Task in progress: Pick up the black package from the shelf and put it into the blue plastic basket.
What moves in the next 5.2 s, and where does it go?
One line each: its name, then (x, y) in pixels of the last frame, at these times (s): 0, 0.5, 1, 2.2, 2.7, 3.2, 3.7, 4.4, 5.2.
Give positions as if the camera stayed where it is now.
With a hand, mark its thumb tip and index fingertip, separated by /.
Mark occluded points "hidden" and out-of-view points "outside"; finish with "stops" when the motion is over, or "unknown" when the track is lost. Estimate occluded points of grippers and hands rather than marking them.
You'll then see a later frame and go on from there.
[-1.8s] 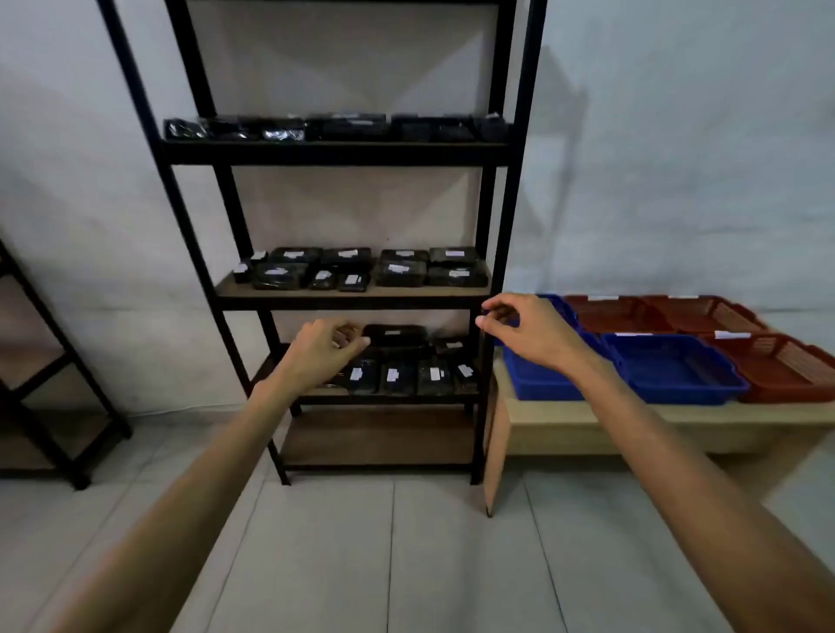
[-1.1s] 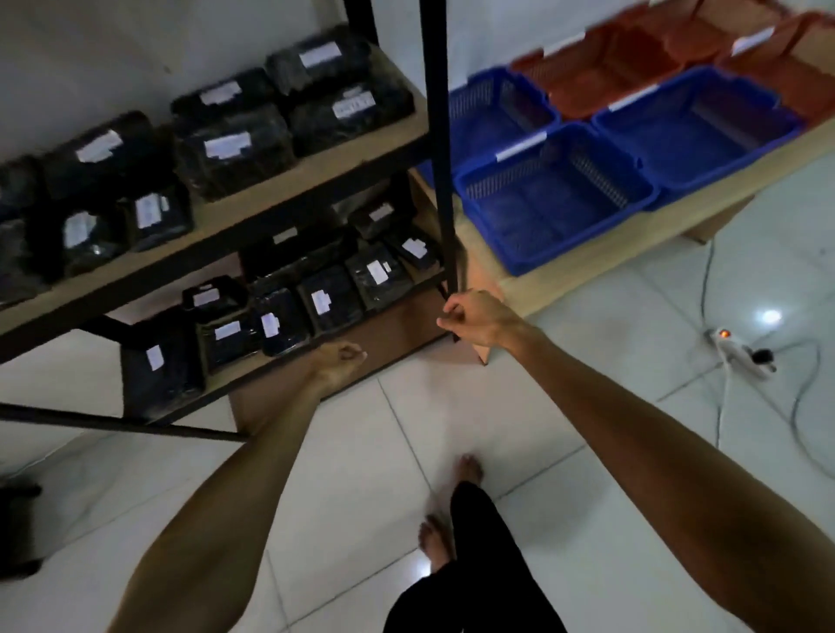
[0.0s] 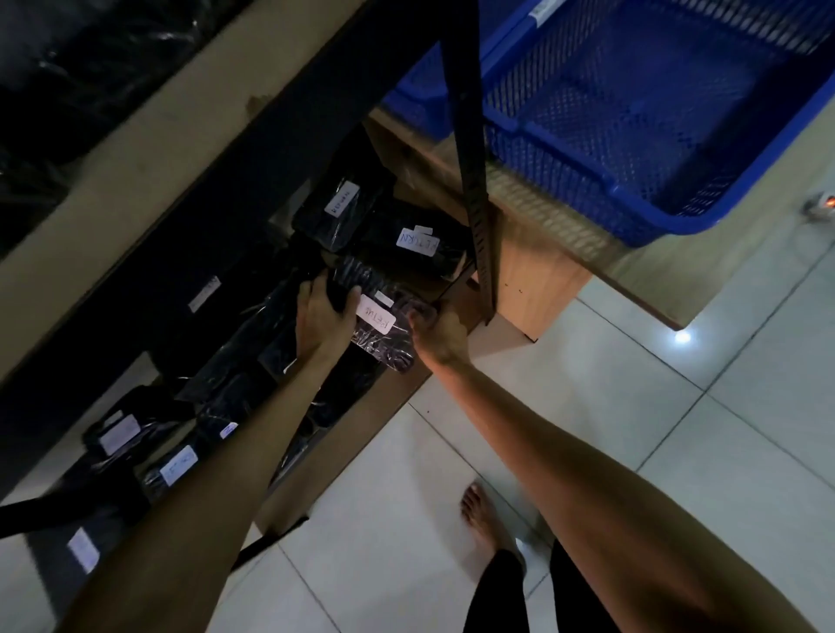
black wrapped package: (380, 316) (390, 272) (425, 292) (559, 245) outside (595, 85) (575, 98) (574, 92) (574, 92)
black wrapped package: (346, 382) (346, 382) (346, 382) (346, 382) (346, 382) (346, 382) (346, 382) (346, 382) (317, 361)
left hand: (358, 289)/(329, 272) (336, 275)/(320, 258) (356, 327)/(375, 331) (475, 220)/(454, 241) outside/(601, 39) (673, 87)/(516, 73) (657, 97)/(529, 69) (397, 366)/(359, 365) (351, 380)/(295, 396)
right hand: (412, 311)/(426, 310) (464, 227)/(481, 227) (448, 281)/(457, 254) (578, 173)/(559, 169) outside (638, 43)/(637, 58) (604, 61)/(620, 79) (442, 236)/(432, 234) (378, 351)/(380, 339)

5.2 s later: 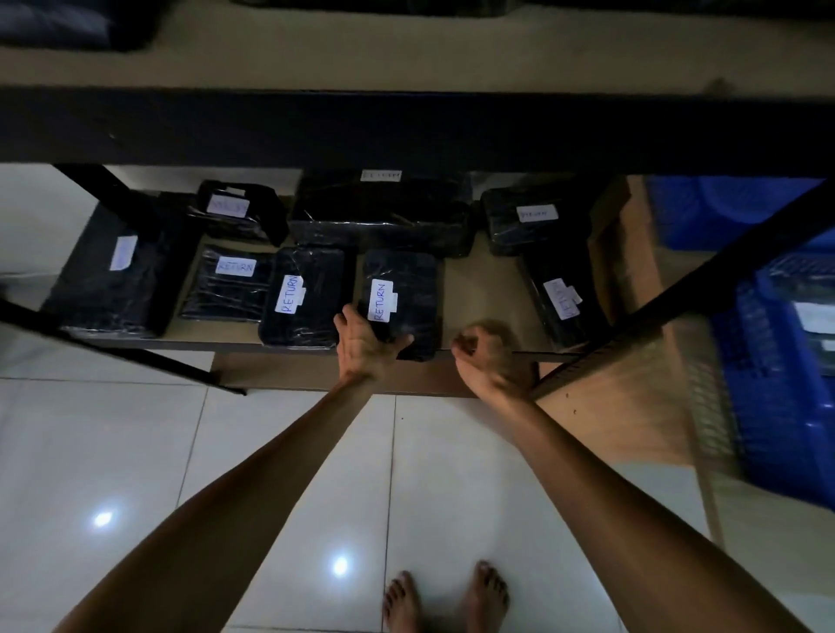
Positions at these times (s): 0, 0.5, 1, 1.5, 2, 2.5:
black wrapped package: (402, 301) (420, 335) (517, 344) outside outside outside
left hand: (410, 340)/(361, 307) (376, 372)/(396, 294) (425, 288)/(424, 249) outside outside outside
right hand: (455, 342)/(461, 335) (467, 301)/(467, 287) (596, 319)/(594, 310) outside outside outside

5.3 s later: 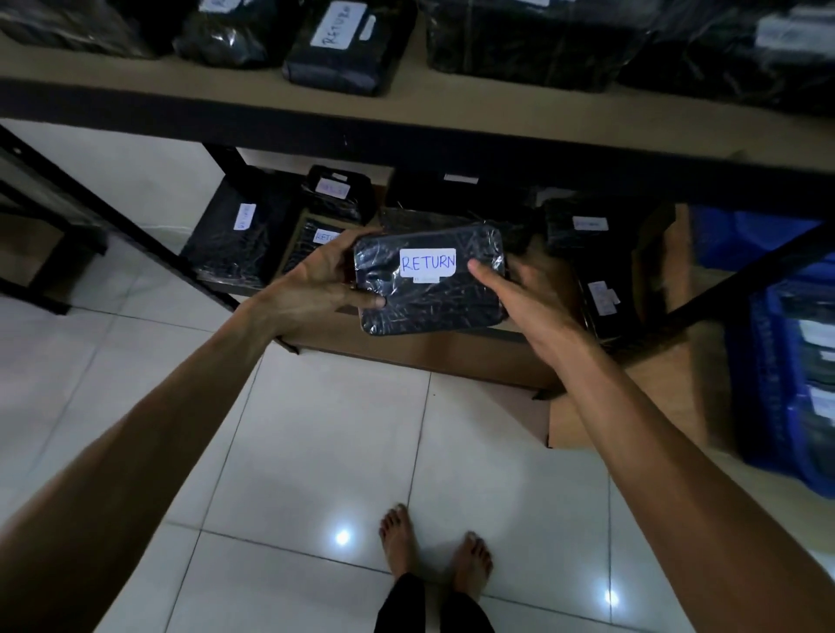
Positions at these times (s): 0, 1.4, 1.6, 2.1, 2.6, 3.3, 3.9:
black wrapped package: (429, 278) outside outside outside outside stops
left hand: (386, 312)/(391, 245) outside outside outside outside (552, 385)/(545, 351) (494, 321)/(474, 281)
right hand: (471, 258)/(468, 254) outside outside outside outside (664, 351)/(660, 347) (575, 295)/(626, 260)

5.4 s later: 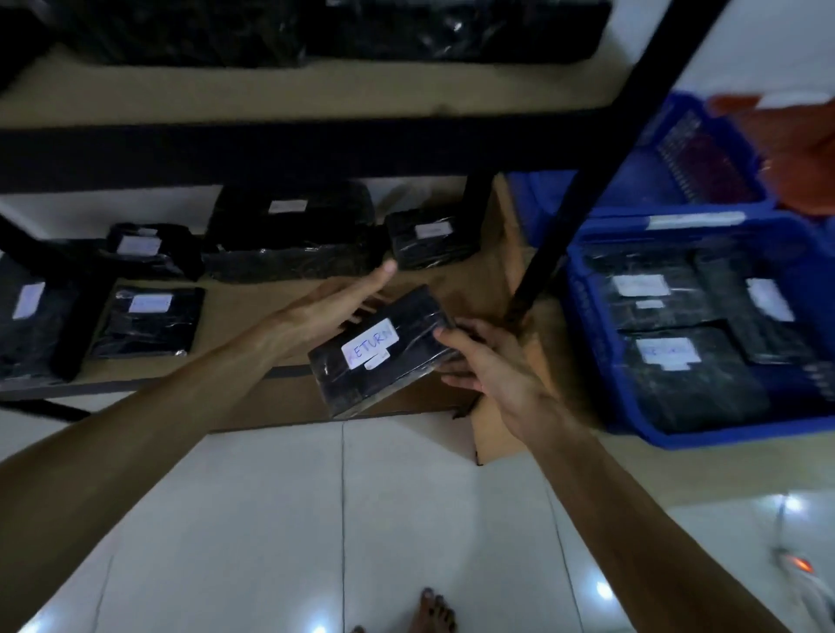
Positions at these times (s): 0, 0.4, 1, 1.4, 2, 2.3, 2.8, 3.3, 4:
narrow black wrapped package: (384, 350) (609, 327) outside outside (585, 146) (548, 166) (542, 168) (561, 154) (557, 169)
left hand: (395, 265)/(401, 305) (576, 194)/(545, 286) outside (672, 171)/(617, 137) (562, 173)/(524, 151) (562, 179)/(525, 145) (556, 188)/(526, 148) (595, 188)/(578, 156) (582, 196)/(536, 178)
right hand: (436, 332)/(445, 322) (726, 310)/(742, 318) outside outside (613, 110)/(608, 117) (561, 144)/(562, 143) (555, 156)/(556, 153) (605, 145)/(593, 153) (564, 177)/(561, 188)

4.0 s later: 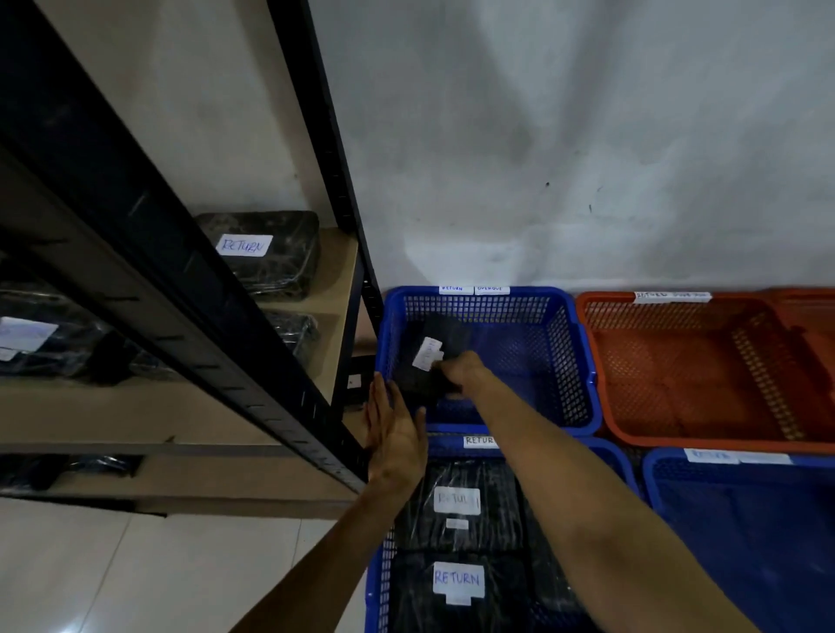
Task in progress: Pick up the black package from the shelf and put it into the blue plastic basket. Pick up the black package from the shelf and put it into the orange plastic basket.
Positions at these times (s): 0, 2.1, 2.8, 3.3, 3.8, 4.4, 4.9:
black wrapped package: (356, 381) (356, 381) (352, 385) (293, 447) (158, 546) (207, 529) (336, 399)
right hand: (433, 366)/(439, 369) (241, 512)/(268, 479) (331, 395)/(389, 386) (269, 470)/(337, 443) (147, 580)/(211, 543) (189, 568)/(236, 549) (340, 404)/(360, 404)

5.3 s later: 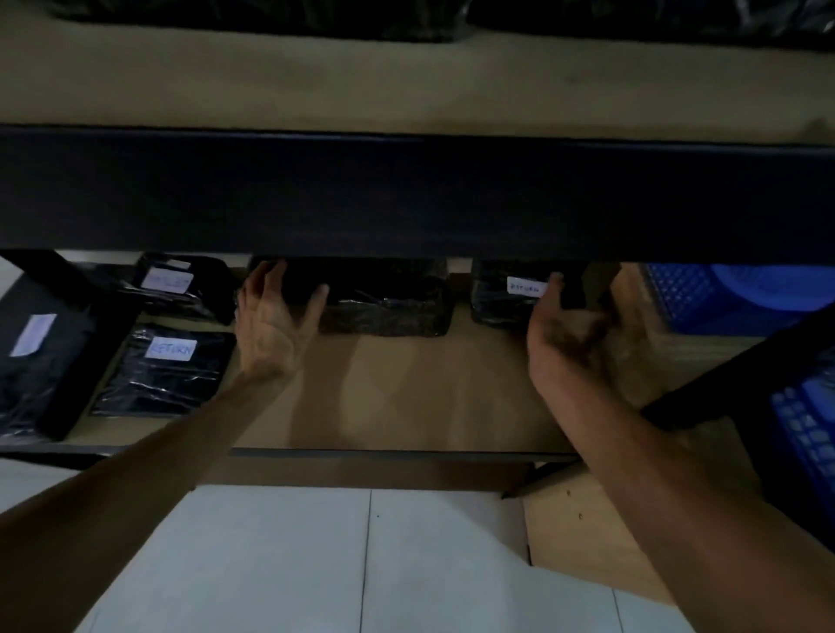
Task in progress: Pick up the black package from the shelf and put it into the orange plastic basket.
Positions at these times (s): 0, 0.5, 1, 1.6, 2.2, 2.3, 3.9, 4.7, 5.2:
large black wrapped package: (359, 295) (344, 292) (344, 382) hidden (351, 632) (321, 501) (334, 310) stops
small black wrapped package: (180, 285) (180, 285) (180, 285) (180, 285) (180, 285) (180, 285) (141, 291) (324, 467) hidden
left hand: (322, 289)/(282, 262) (301, 280)/(245, 279) (300, 367)/(225, 337) outside (261, 587)/(171, 502) (262, 511)/(197, 441) (170, 277)/(131, 254) (186, 497)/(208, 416) unknown
right hand: (553, 274)/(596, 298) (409, 277)/(433, 298) (440, 345)/(484, 351) outside (446, 572)/(562, 470) (411, 468)/(509, 412) (243, 332)/(262, 300) (401, 479)/(426, 441) unknown

